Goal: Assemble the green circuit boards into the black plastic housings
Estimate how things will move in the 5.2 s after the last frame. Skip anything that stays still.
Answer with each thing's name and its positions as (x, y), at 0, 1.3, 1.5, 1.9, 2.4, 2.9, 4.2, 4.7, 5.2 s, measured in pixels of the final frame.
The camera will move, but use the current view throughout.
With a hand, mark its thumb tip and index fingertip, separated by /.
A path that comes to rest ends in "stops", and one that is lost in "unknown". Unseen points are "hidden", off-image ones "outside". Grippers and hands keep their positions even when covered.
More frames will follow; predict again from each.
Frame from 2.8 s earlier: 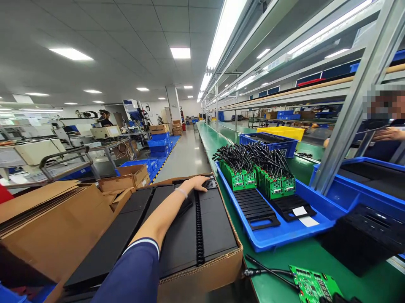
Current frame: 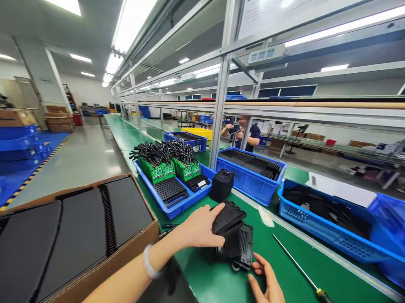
stack of black plastic housings: (243, 247) (261, 239) (257, 245) stops
stack of black plastic housings: (228, 219) hidden hidden (223, 227) stops
black vented plastic housing: hidden hidden hidden hidden (252, 268) (247, 292) (241, 201) (234, 202) (234, 202)
black vented plastic housing: hidden hidden hidden hidden hidden hidden hidden (221, 206) (230, 206)
thin black mesh pad: hidden hidden hidden hidden (276, 252) (258, 288) (241, 200) (234, 202) (234, 202)
right hand: (249, 271)/(252, 256) (255, 250)/(272, 237) (290, 216)/(292, 204) (342, 211)/(349, 217) (292, 249)/(293, 252) (272, 283)/(269, 288) (244, 198)/(247, 199) (252, 192)/(255, 193) (291, 192)/(295, 197)

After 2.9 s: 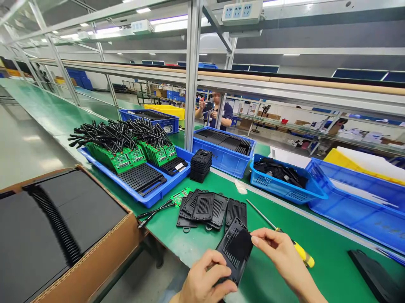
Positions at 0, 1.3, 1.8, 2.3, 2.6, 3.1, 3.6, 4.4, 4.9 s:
black vented plastic housing: (234, 251) (220, 178) (213, 180) (213, 180) (213, 180) (213, 180) hidden hidden hidden
black vented plastic housing: hidden hidden (204, 186) (215, 185) (223, 184) (229, 188) (219, 172) (211, 172) (211, 172)
black vented plastic housing: hidden hidden hidden hidden hidden hidden (199, 199) (190, 196) (204, 195)
thin black mesh pad: (240, 244) (220, 177) (213, 180) (213, 180) (213, 180) (213, 180) hidden hidden hidden
thin black mesh pad: hidden hidden hidden hidden (251, 153) (228, 188) (220, 172) (211, 173) (211, 173)
thin black mesh pad: hidden hidden hidden hidden hidden hidden hidden (227, 181) (208, 193)
left hand: (236, 289)/(230, 275) (209, 211)/(200, 197) (201, 209)/(196, 189) unknown
right hand: (250, 237)/(247, 240) (222, 175)/(224, 175) (229, 169)/(231, 169) (260, 164)/(262, 168) (258, 172)/(255, 173) (233, 214)/(232, 203) (221, 178)/(226, 174) (227, 190)/(223, 179) (208, 210)/(202, 195)

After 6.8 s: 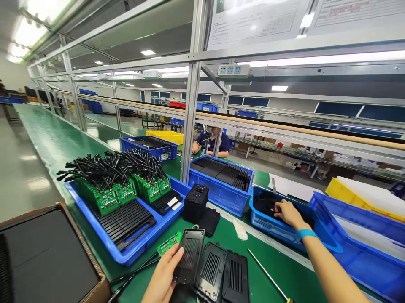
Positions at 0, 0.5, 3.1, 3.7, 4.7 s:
black vented plastic housing: (189, 255) (205, 264) (204, 224) (204, 224) hidden
black vented plastic housing: hidden hidden (200, 281) (194, 276) (209, 220)
thin black mesh pad: hidden (207, 255) (203, 224) (203, 224) hidden
thin black mesh pad: hidden hidden (195, 272) (194, 271) (209, 220)
right hand: (274, 209)/(277, 210) (210, 266)/(210, 269) (205, 248)/(206, 252) (204, 248)/(203, 249) (210, 217)/(211, 218)

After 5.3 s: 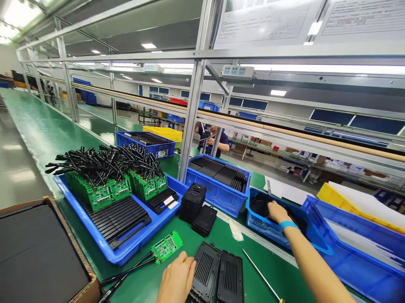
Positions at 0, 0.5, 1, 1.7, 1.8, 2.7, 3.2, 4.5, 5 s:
black vented plastic housing: (205, 268) (202, 263) (206, 267) (207, 224) (207, 220) (204, 220) (204, 220) (204, 220) hidden
black vented plastic housing: hidden hidden hidden (203, 275) (203, 273) (203, 265) (213, 278) (205, 269) (212, 222)
thin black mesh pad: hidden (264, 206) (206, 278) (207, 223) (207, 220) (204, 219) (204, 219) (204, 219) hidden
thin black mesh pad: hidden hidden hidden hidden hidden hidden (230, 249) (204, 266) (213, 220)
left hand: (191, 260)/(194, 267) (194, 252)/(198, 252) (199, 262)/(200, 262) (194, 267)/(193, 253) (190, 270)/(191, 258) (195, 254)/(198, 261) (207, 261)/(210, 267) (203, 267)/(200, 259) (197, 271)/(194, 250)
right hand: (261, 206)/(263, 204) (266, 204)/(267, 194) (202, 302)/(199, 274) unknown

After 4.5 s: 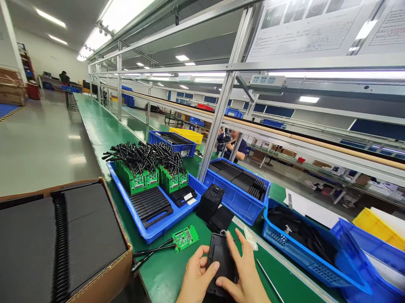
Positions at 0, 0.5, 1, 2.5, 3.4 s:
black vented plastic housing: (221, 263) (229, 223) (222, 219) stops
black vented plastic housing: hidden (219, 272) (220, 265) (214, 264) (221, 271)
thin black mesh pad: (221, 259) (230, 221) (222, 218) stops
thin black mesh pad: hidden hidden hidden (245, 268) (223, 281)
left hand: (220, 260)/(216, 254) (212, 265)/(209, 246) (210, 263)/(212, 260) (211, 254)/(212, 253) (219, 297)/(222, 280)
right hand: (218, 276)/(227, 236) (232, 220)/(238, 215) (246, 207)/(248, 206) (245, 258)/(247, 268) (233, 284)/(223, 275)

